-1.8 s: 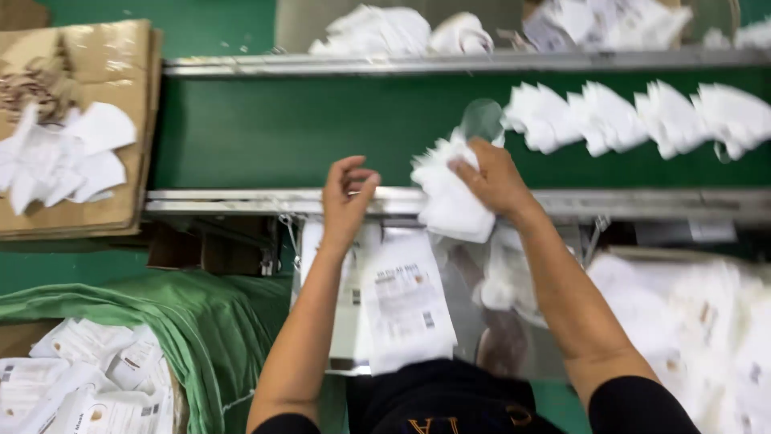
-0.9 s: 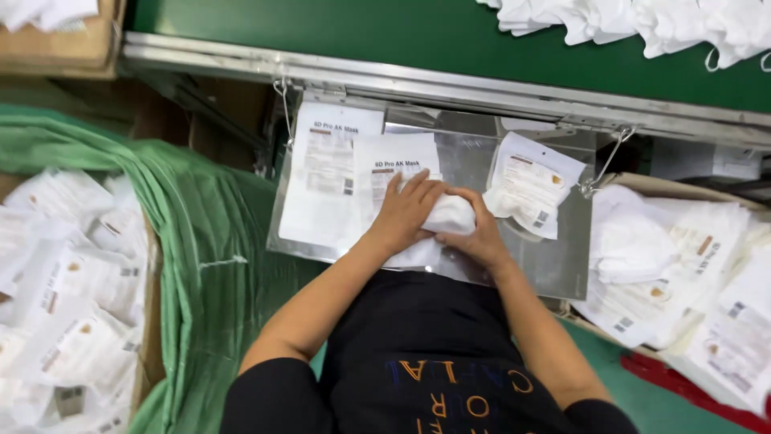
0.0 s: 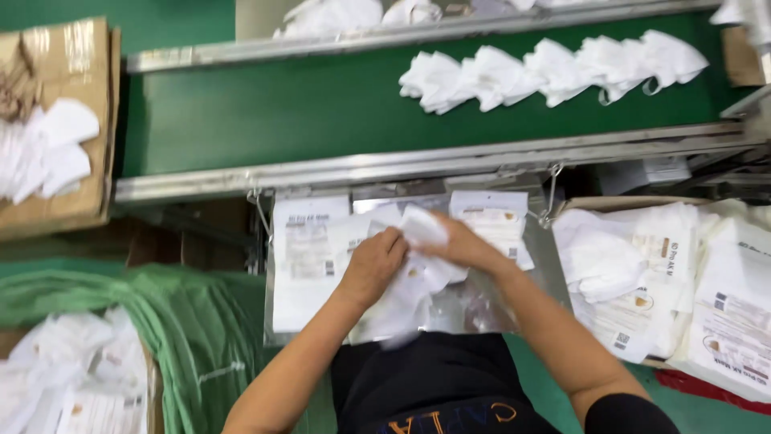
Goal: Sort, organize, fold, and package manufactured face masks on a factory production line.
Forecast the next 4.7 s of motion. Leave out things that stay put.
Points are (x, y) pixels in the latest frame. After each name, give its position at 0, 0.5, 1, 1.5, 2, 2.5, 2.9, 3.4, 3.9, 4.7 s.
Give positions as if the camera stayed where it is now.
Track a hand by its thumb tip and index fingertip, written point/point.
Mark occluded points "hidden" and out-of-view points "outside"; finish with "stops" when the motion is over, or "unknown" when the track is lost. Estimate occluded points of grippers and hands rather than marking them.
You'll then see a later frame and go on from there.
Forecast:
stack of white folded masks: (423, 227) (447, 202) (432, 190) (423, 193) (432, 217) (434, 239) hidden hidden hidden hidden
printed mask pouch: (407, 277) (400, 259) (398, 265) (388, 242) (413, 258) (421, 269) (425, 273) (396, 266) (462, 229) (462, 238)
left hand: (403, 258)/(403, 251) (407, 247)/(403, 233) (427, 259)/(429, 252) (422, 245)/(421, 222) (424, 253)/(403, 219) (440, 254)/(421, 229) (425, 240)/(421, 231) (388, 231)/(385, 229) (478, 241)/(469, 211) (384, 154)/(388, 150)
right hand: (416, 249)/(415, 212) (448, 216)/(449, 183) (441, 208)/(427, 181) (448, 230)/(420, 183) (450, 251)/(442, 233) (450, 261)/(438, 253) (440, 256)/(438, 257) (409, 254)/(408, 244) (525, 142)/(541, 132) (439, 73)/(440, 64)

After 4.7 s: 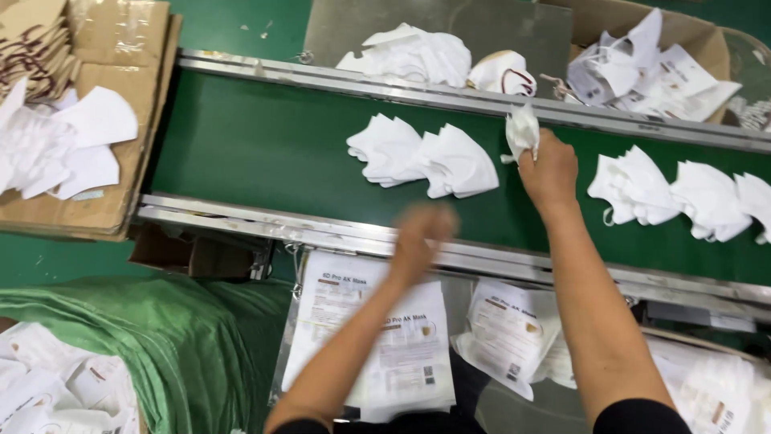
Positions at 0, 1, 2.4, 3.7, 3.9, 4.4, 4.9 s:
stack of white folded masks: (385, 151) (479, 180) (447, 194) (500, 271) (536, 296) (466, 337) (512, 312)
printed mask pouch: (407, 350) (407, 350) (407, 350) (414, 346) (420, 363) (480, 433) (475, 398)
left hand: (440, 228)/(445, 223) (463, 185)/(457, 151) (435, 218)/(444, 157) (403, 306)/(398, 301) (398, 314)/(391, 305) (434, 369)/(455, 363) (475, 400)/(473, 385)
right hand: (524, 148)/(526, 137) (490, 209)/(526, 150) (444, 212)/(457, 167) (529, 263)/(517, 240) (535, 283)/(543, 261) (442, 364)/(459, 304) (501, 329)/(501, 297)

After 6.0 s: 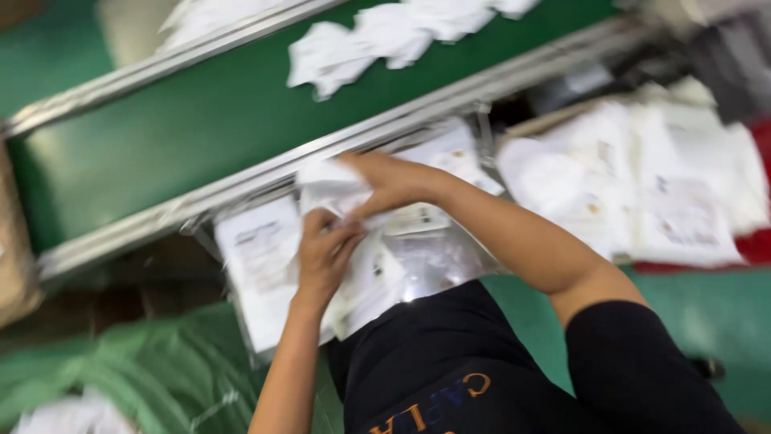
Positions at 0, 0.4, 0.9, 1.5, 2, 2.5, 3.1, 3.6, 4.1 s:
stack of white folded masks: (331, 187) (361, 189) (356, 218) hidden hidden hidden hidden hidden hidden
printed mask pouch: (349, 259) (364, 241) (345, 263) (372, 273) (361, 254) (391, 189) (381, 194) stops
stack of white folded masks: (328, 58) (328, 58) (328, 58) (328, 58) (328, 58) (328, 58) (298, 117) (325, 110) (346, 103)
left hand: (361, 238)/(357, 228) (381, 243)/(382, 231) (362, 238)/(338, 216) (367, 240)/(361, 239) (351, 216)/(349, 220) (403, 202)/(381, 181) (251, 76)/(231, 93) (300, 83)/(306, 93) (323, 82)/(325, 86)
right hand: (354, 217)/(334, 168) (385, 216)/(355, 187) (388, 235)/(376, 216) (378, 260)/(373, 257) (358, 233)/(356, 223) (425, 47)/(429, 17) (356, 61)/(354, 50) (320, 147)/(306, 100) (348, 138)/(338, 107)

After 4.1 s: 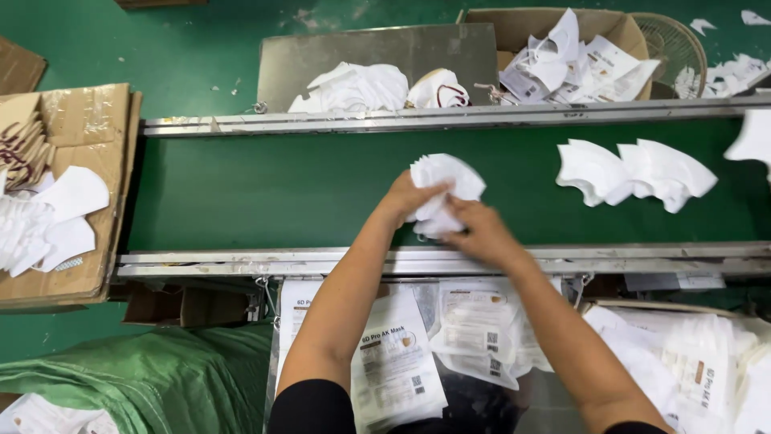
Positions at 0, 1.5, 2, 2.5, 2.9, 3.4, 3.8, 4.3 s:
stack of white folded masks: (446, 190) (486, 216) (406, 256) (424, 252) (432, 251) (474, 264) (508, 232) (434, 335)
printed mask pouch: (398, 359) (398, 359) (398, 359) (398, 359) (398, 359) (397, 349) (388, 348) (407, 397)
left hand: (442, 179)/(438, 177) (366, 221)/(356, 201) (398, 261)/(389, 211) (410, 254)/(413, 211) (386, 249)/(366, 223) (391, 301)/(385, 283) (357, 302)/(358, 301) (402, 325)/(407, 312)
right hand: (444, 240)/(446, 207) (454, 173)/(453, 160) (377, 243)/(381, 216) (405, 262)/(419, 210) (461, 243)/(468, 215) (484, 252)/(500, 223) (516, 216)/(563, 186) (414, 311)/(422, 264)

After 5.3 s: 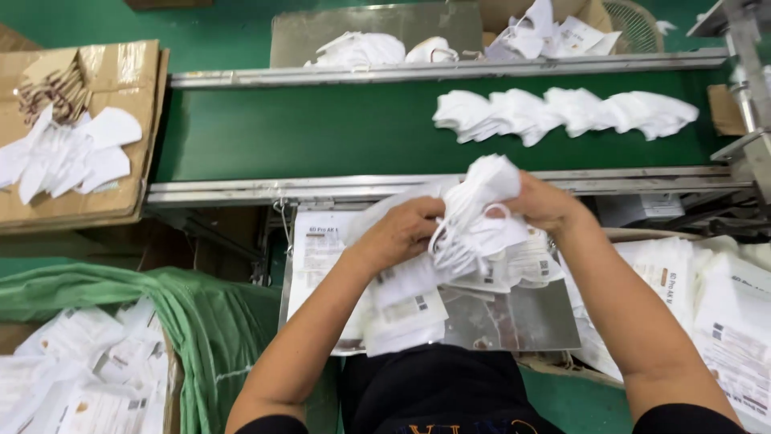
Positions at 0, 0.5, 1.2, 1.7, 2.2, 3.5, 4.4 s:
stack of white folded masks: (479, 211) (430, 193) (447, 238) hidden hidden hidden hidden
printed mask pouch: (398, 247) (421, 255) (433, 277) (447, 276) (460, 271) (475, 221) (466, 218)
stack of white folded masks: (464, 115) (464, 115) (464, 115) (464, 115) (464, 115) (464, 115) (395, 64)
left hand: (438, 242)/(447, 235) (434, 245)/(436, 235) (440, 260)/(430, 237) (417, 262)/(415, 256) (429, 246)/(425, 248) (458, 257)/(452, 231) (395, 115)/(406, 135)
right hand: (488, 212)/(471, 179) (452, 231)/(427, 187) (472, 266)/(458, 256) (441, 279)/(426, 266) (429, 263)/(432, 255) (527, 131)/(532, 121) (419, 161)/(434, 116)

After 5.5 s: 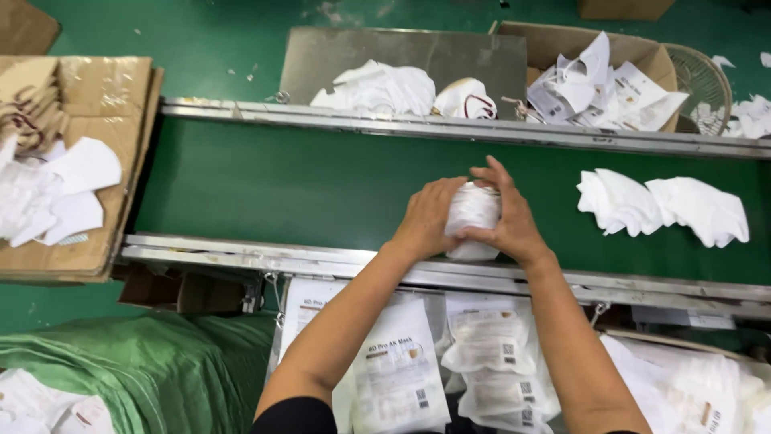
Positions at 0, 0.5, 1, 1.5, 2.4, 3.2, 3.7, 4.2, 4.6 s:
stack of white folded masks: (472, 217) (431, 217) (474, 182) (426, 209) (409, 245) (491, 324) (454, 353) outside (437, 384)
printed mask pouch: (398, 368) (398, 368) (398, 368) (398, 368) (398, 368) (398, 367) (398, 377) (398, 352) (396, 367)
left hand: (461, 237)/(461, 179) (441, 232)/(444, 174) (386, 201)/(361, 174) (438, 230)/(434, 156) (413, 252)/(415, 204) (373, 342)/(379, 333) (396, 353)/(393, 348) (418, 349)/(412, 343) (439, 363)/(442, 356)
right hand: (452, 235)/(483, 156) (425, 222)/(458, 166) (491, 163)/(488, 158) (433, 207)/(458, 185) (404, 249)/(414, 211) (453, 281)/(464, 238) (413, 318)/(413, 270) (501, 418)/(483, 370) (431, 309)/(431, 279)

